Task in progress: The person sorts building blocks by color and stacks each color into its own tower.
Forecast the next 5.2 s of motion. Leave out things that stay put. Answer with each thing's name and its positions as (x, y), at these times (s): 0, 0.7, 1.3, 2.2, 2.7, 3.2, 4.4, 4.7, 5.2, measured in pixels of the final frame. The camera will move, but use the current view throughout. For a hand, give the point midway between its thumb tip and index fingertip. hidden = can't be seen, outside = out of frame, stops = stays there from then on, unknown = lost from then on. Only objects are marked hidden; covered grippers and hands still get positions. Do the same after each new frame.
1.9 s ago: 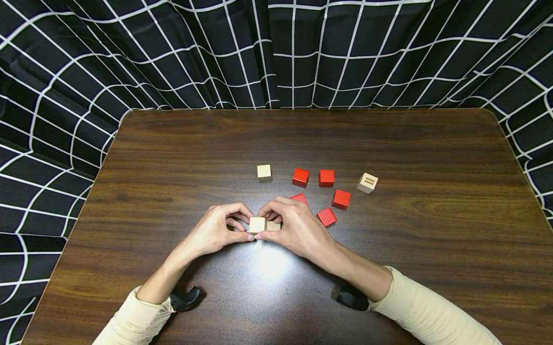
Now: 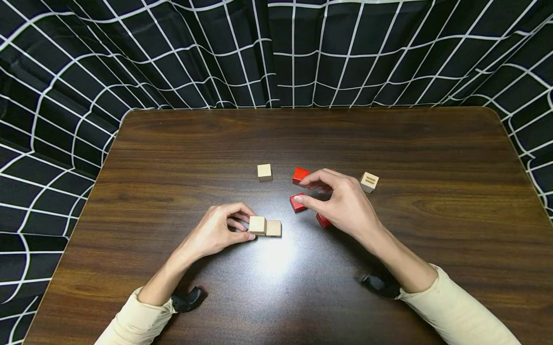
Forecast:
right hand: (304, 193) (323, 187) (341, 184) (360, 179) (369, 179) (372, 178) stops

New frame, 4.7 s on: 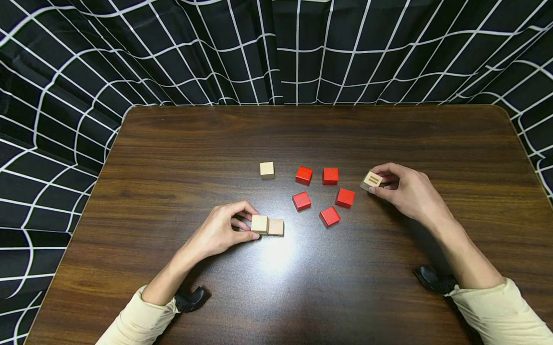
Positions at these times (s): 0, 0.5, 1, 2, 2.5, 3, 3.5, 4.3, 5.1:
wooden cube with equals sign: (372, 181) (373, 177) (368, 178) (346, 188) (334, 195) (321, 198) (306, 205) (289, 216) (279, 222)
right hand: (378, 180) (380, 177) (373, 179) (353, 191) (341, 198) (329, 202) (314, 209) (297, 219) (288, 226)

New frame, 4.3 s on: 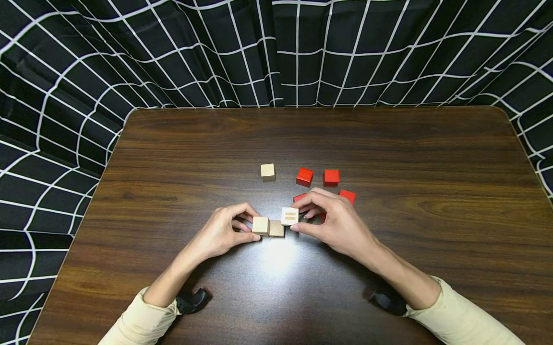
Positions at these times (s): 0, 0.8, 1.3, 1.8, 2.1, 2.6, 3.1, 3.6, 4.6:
wooden cube with equals sign: (289, 217) (280, 223) (276, 225) stops
right hand: (298, 220) (289, 227) (285, 228) (284, 229) (284, 229) (281, 228) (283, 197) (281, 177) (275, 167)

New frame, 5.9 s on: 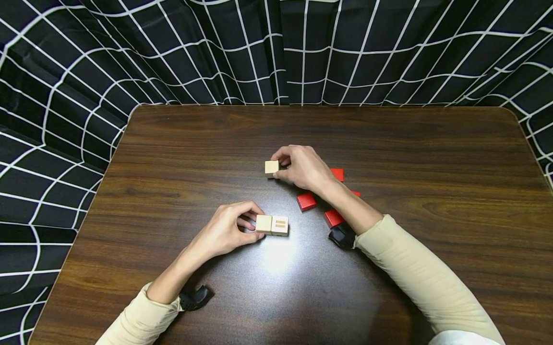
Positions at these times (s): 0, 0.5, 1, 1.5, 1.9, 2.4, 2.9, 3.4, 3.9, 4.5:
plain wooden cube: (272, 169) (273, 168) (270, 177) (272, 187) (272, 198) (272, 207) (273, 213) (273, 217) stops
right hand: (278, 169) (279, 169) (277, 179) (280, 190) (281, 201) (281, 210) (281, 216) (281, 221) stops

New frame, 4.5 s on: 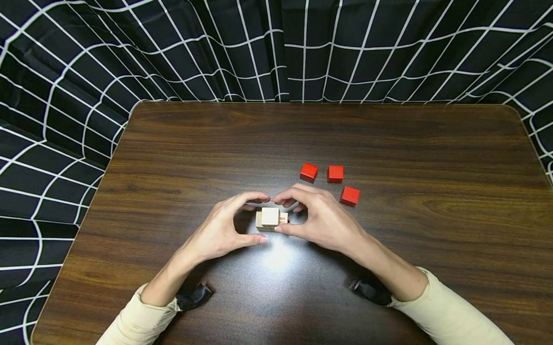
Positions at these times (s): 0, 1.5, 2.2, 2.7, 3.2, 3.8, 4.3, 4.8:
left hand: (273, 220) (338, 214) (351, 218) (351, 221) (349, 222) (342, 219) stops
right hand: (281, 218) (341, 203) (354, 204) (354, 206) (353, 209) (348, 214) (347, 217) (346, 222)

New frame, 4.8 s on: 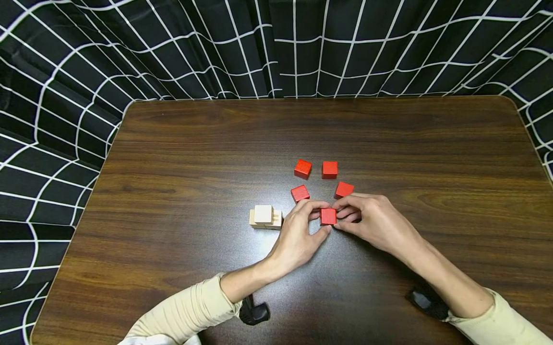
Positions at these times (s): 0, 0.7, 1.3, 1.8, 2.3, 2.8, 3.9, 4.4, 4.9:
red cube: (328, 217) (332, 226) stops
left hand: (335, 218) (337, 225) stops
right hand: (340, 218) (342, 228) (345, 233) (345, 231) (347, 220) (353, 207) (352, 192) stops

